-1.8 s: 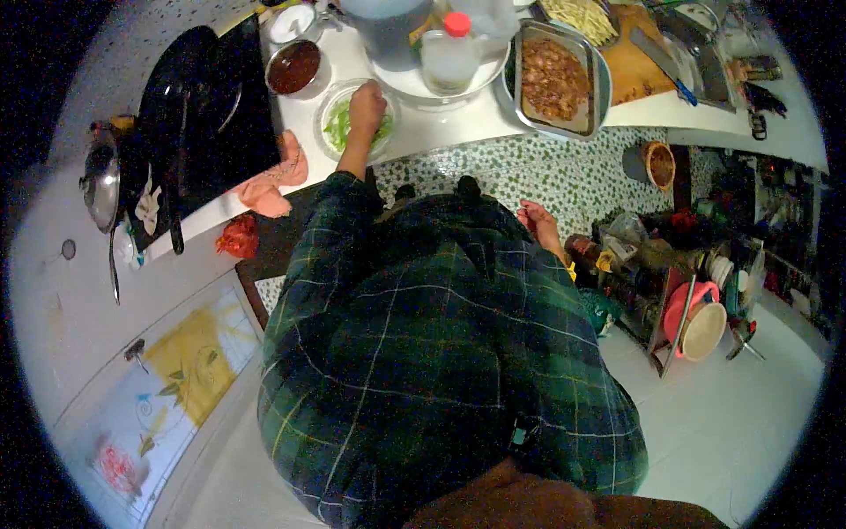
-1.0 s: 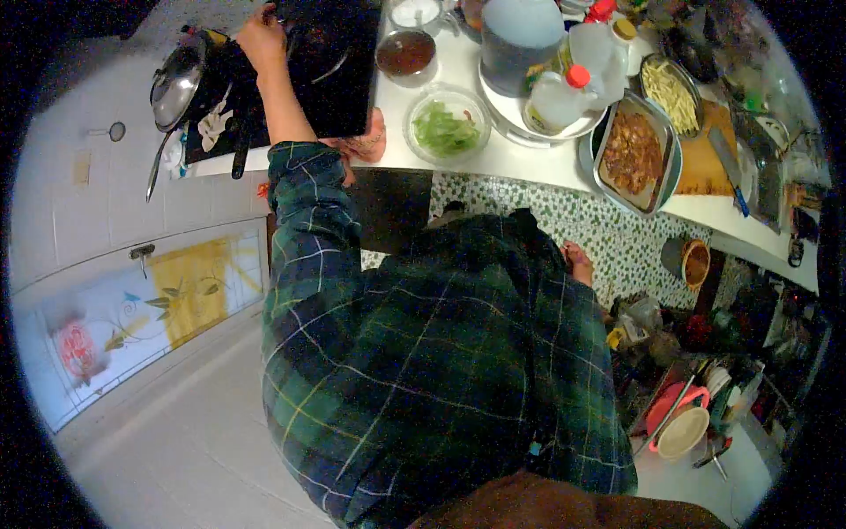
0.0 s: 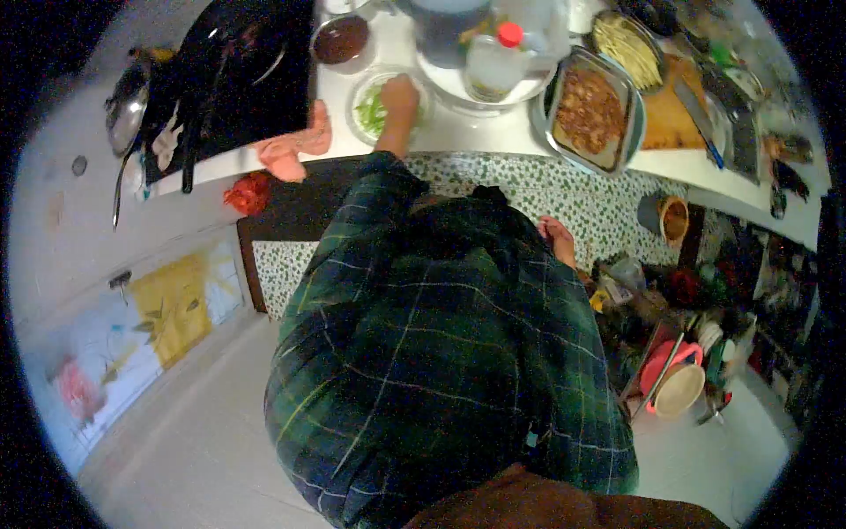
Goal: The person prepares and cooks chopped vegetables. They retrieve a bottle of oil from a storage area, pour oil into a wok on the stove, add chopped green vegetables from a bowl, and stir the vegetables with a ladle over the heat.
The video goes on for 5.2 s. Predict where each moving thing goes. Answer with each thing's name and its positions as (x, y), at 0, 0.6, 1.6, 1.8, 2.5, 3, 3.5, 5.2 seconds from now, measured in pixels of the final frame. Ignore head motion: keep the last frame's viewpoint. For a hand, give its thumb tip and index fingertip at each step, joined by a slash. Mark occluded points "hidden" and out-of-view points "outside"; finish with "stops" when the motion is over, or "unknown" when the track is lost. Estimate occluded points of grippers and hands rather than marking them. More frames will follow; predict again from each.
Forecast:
light blue plastic colander: (591, 114) (591, 114) (591, 114) (591, 114) (586, 111) (584, 163) (484, 196) (272, 290)
metal tray of marinated meat: (591, 111) (591, 111) (594, 113) (603, 116) (672, 134) (657, 128) stops
pink cleaning cloth: (296, 145) (296, 145) (296, 145) (296, 145) (296, 145) (296, 145) (296, 145) (541, 134)
left hand: (406, 86)/(404, 85) (166, 57)/(151, 51) (540, 127)/(541, 123) (537, 122)/(542, 123) (563, 137)/(562, 136) (540, 184)/(537, 163) (431, 234)/(421, 209) (310, 342)/(303, 335)
right hand: (552, 222)/(545, 217) (613, 203)/(607, 196) (616, 156)/(621, 157) (631, 162)/(635, 160) (678, 166)/(680, 169) (663, 185)/(643, 178) (526, 237)/(527, 224) (519, 135)/(534, 114)

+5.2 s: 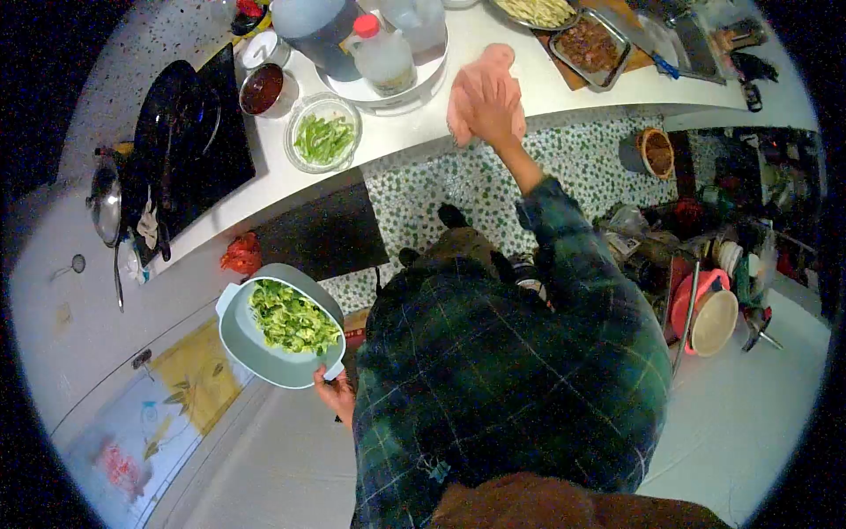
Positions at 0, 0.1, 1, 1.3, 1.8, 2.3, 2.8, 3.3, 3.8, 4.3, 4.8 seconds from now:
light blue plastic colander: (282, 325) (284, 325) (286, 326) (276, 347) (246, 361) (207, 356) (184, 335) (161, 312) (165, 304) (148, 311) (105, 280)
pink cleaning cloth: (485, 95) (474, 78) (542, 107) (486, 98) stops
long metal ladle: (168, 152) (168, 152) (168, 152) (168, 152) (168, 152) (158, 124) (156, 119) (150, 162) (151, 179) (163, 190) (173, 205)
left hand: (335, 372)/(327, 367) (323, 364)/(325, 360) (331, 364)/(333, 362) (326, 371)/(325, 363) (297, 376)/(295, 374) (245, 380)/(249, 372) (219, 361)/(223, 355) (187, 341)/(193, 331) (187, 339)/(195, 329) (173, 342)/(178, 332) (128, 308)/(131, 295)
right hand: (464, 103)/(469, 79) (449, 78)/(451, 57) (547, 113)/(554, 89) (464, 139)/(458, 117) (183, 196)/(190, 208) (159, 140)/(147, 131) (157, 132)/(149, 122) (146, 179)/(140, 167) (148, 203)/(149, 184) (186, 252)/(195, 224) (204, 272)/(210, 244)

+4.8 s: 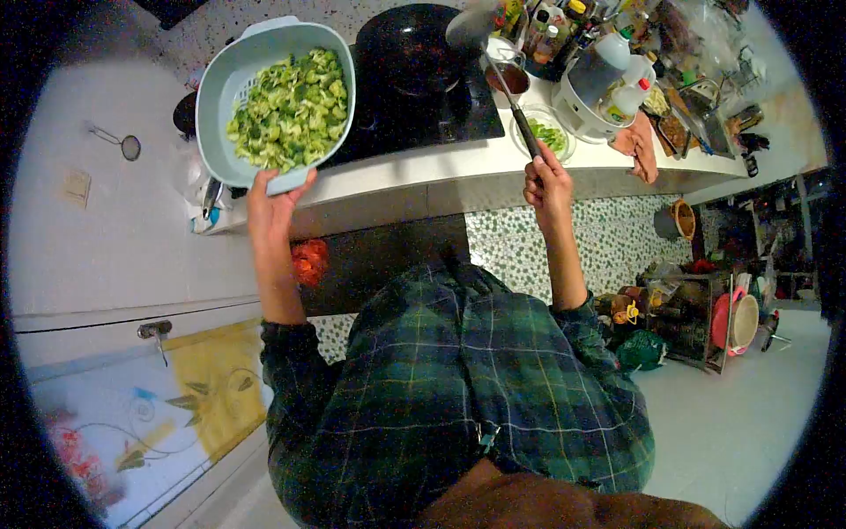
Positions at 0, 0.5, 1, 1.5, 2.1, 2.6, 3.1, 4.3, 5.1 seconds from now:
light blue plastic colander: (276, 106) (345, 3) outside outside (425, 4) (658, 228) (666, 137) hidden (650, 130)
long metal ladle: (504, 90) (502, 76) (491, 71) (475, 60) (465, 71) (458, 80) (458, 80) (487, 16) (470, 21)
left hand: (272, 171)/(274, 162) (333, 32)/(290, 27) (361, 18)/outside (329, 24)/(297, 8) (400, 77)/(400, 56) (559, 227)/(561, 213) (664, 208)/(656, 191) (429, 105)/(447, 112) (435, 97)/(444, 101)
right hand: (537, 159)/(536, 143) (529, 143)/(529, 128) (504, 107)/(510, 95) (485, 99)/(494, 87) (516, 111)/(522, 94) (629, 260)/(624, 258) (662, 154)/(654, 156) (522, 32)/(512, 20) (510, 14)/(488, 5)

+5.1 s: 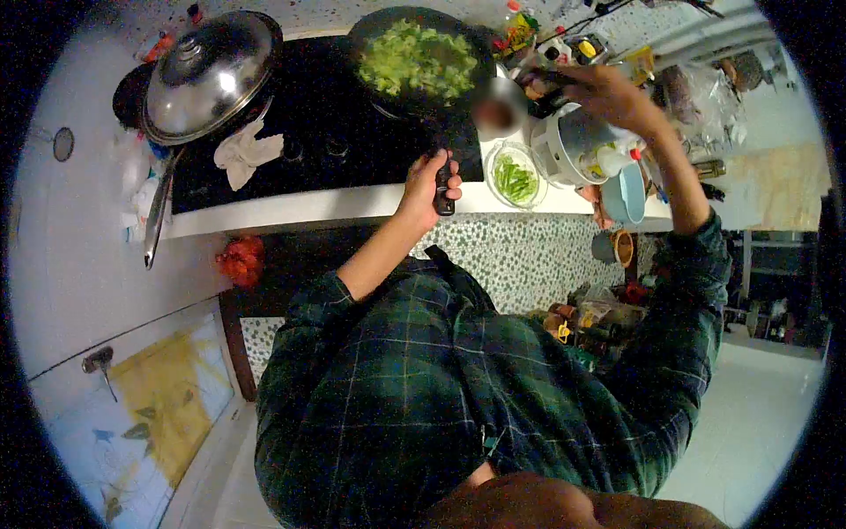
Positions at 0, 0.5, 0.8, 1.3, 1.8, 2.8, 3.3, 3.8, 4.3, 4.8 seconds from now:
black wok: (420, 60) (420, 60) (421, 63) (419, 60) (419, 61) (429, 46) (423, 26) (417, 57) stops
long metal ladle: (509, 69) (477, 55) (516, 90) (498, 60) (462, 28) (584, 101) (611, 122) (586, 110) (489, 58) (518, 92)
left hand: (442, 152)/(449, 157) (444, 152)/(451, 156) (446, 154)/(451, 157) (445, 153)/(452, 155) (446, 153)/(451, 157) (450, 165)/(440, 175) (437, 105)/(430, 120) (438, 163)/(426, 176) (439, 147)/(429, 166) (439, 148)/(428, 161)
right hand: (569, 88)/(547, 67) (544, 74)/(523, 52) (586, 121)/(567, 103) (548, 82)/(538, 74) (513, 37)/(495, 21) (610, 203)/(610, 182) (616, 216)/(620, 194) (608, 216)/(607, 195) (531, 86)/(523, 69) (579, 135)/(559, 111)

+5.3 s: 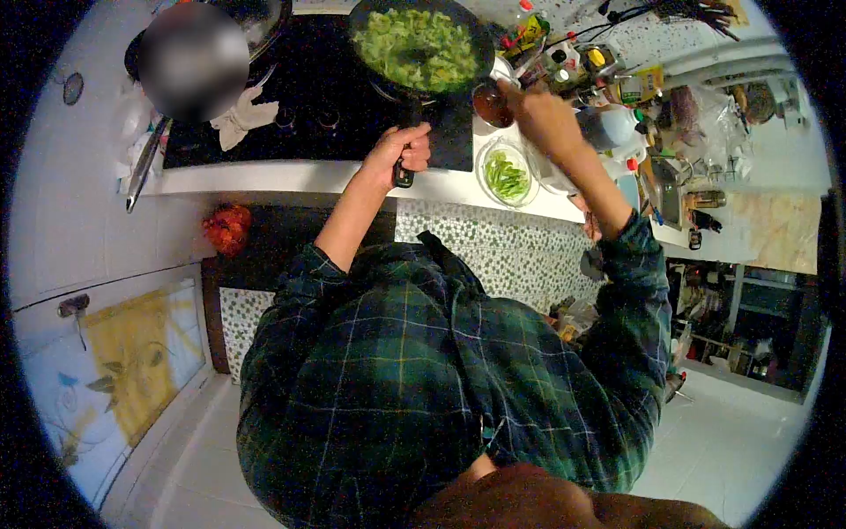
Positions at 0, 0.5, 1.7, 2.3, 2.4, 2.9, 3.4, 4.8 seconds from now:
long metal ladle: (476, 73) (487, 50) (493, 48) (530, 38) (506, 42) (481, 20) (512, 55) (497, 89)
left hand: (425, 128)/(410, 140) (420, 123)/(408, 136) (424, 129)/(422, 131) (430, 127)/(425, 133) (430, 129)/(425, 133) (427, 125)/(424, 129) (427, 129)/(426, 131) (436, 126)/(432, 135)
right hand: (521, 105)/(507, 84) (546, 83)/(526, 54) (590, 73)/(567, 53) (584, 68)/(576, 56) (561, 71)/(552, 61) (543, 36)/(534, 31) (603, 96)/(576, 66) (468, 163)/(466, 164)

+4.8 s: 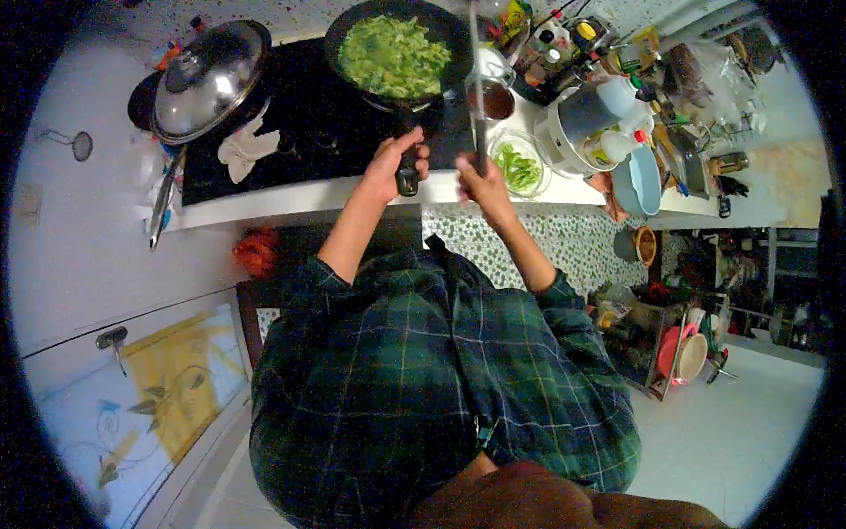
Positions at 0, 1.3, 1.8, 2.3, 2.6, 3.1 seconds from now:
long metal ladle: (476, 82) (415, 62) (423, 33) (414, 51) (437, 46) (424, 29)
left hand: (420, 130)/(418, 140) (409, 183)/(412, 172) (412, 149)/(421, 137) (408, 153)/(402, 156) (416, 140)/(406, 145) (413, 136)/(402, 151)
right hand: (460, 161)/(460, 162) (404, 191)/(401, 181) (408, 140)/(405, 134) (401, 149)/(400, 141) (456, 116)/(453, 112) (469, 44)/(457, 32)

